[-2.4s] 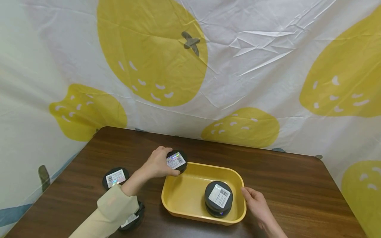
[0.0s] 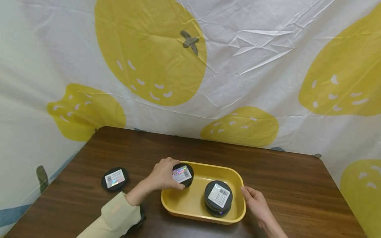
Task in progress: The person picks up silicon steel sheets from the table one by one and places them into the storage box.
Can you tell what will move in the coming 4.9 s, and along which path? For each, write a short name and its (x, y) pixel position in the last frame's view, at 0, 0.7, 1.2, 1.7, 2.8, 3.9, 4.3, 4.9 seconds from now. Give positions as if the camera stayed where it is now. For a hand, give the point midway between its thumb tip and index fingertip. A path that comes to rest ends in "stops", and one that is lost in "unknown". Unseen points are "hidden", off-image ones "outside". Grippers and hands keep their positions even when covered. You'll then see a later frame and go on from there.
black round disc with white label: (182, 175) (184, 177) (185, 178) (186, 180) (188, 185) (189, 191) (190, 191) (190, 195)
left hand: (180, 171) (182, 174) (183, 174) (184, 176) (184, 181) (186, 187) (186, 188) (187, 190)

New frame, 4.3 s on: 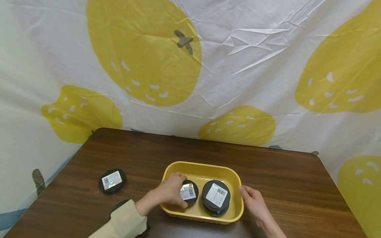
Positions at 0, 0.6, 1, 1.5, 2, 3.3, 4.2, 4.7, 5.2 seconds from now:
left hand: (184, 188) (185, 191) (185, 191) (185, 191) (186, 186) (178, 180) (170, 179) (160, 181) (154, 183)

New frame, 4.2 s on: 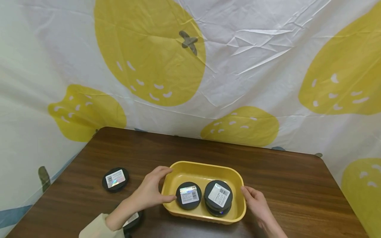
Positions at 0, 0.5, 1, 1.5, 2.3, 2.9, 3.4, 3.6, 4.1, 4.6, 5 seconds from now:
left hand: (173, 178) (163, 180) (157, 182) (153, 183) (145, 188) (140, 192) (137, 196) (137, 197) (135, 200) (134, 202) (133, 204)

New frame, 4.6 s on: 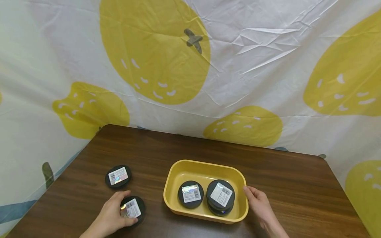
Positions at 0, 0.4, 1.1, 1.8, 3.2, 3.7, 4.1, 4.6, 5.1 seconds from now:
black round disc with white label: (132, 210) (132, 210) (132, 210) (134, 204) (145, 194) (148, 192) (153, 190) (157, 188) (163, 185)
left hand: (136, 199) (136, 201) (135, 203) (137, 198) (147, 188) (151, 186) (154, 184) (158, 182) (164, 180)

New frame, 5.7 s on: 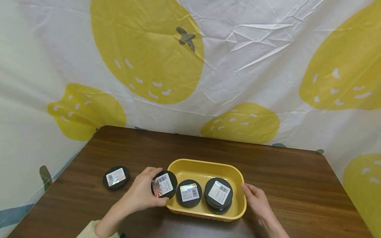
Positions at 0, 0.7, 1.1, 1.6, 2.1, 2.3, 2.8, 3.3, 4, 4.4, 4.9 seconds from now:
black round disc with white label: (164, 184) (171, 183) (173, 182) (176, 182) (178, 182) (180, 181) (183, 183) (185, 184) (188, 186) (189, 188) (190, 189)
left hand: (165, 179) (170, 177) (173, 176) (175, 177) (177, 177) (179, 176) (181, 178) (183, 178) (186, 181) (187, 182) (188, 183)

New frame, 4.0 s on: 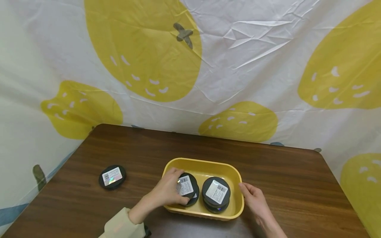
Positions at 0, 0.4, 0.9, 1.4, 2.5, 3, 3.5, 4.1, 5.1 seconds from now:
left hand: (183, 180) (185, 181) (186, 182) (186, 183) (186, 183) (183, 177) (175, 172) (167, 167) (149, 163)

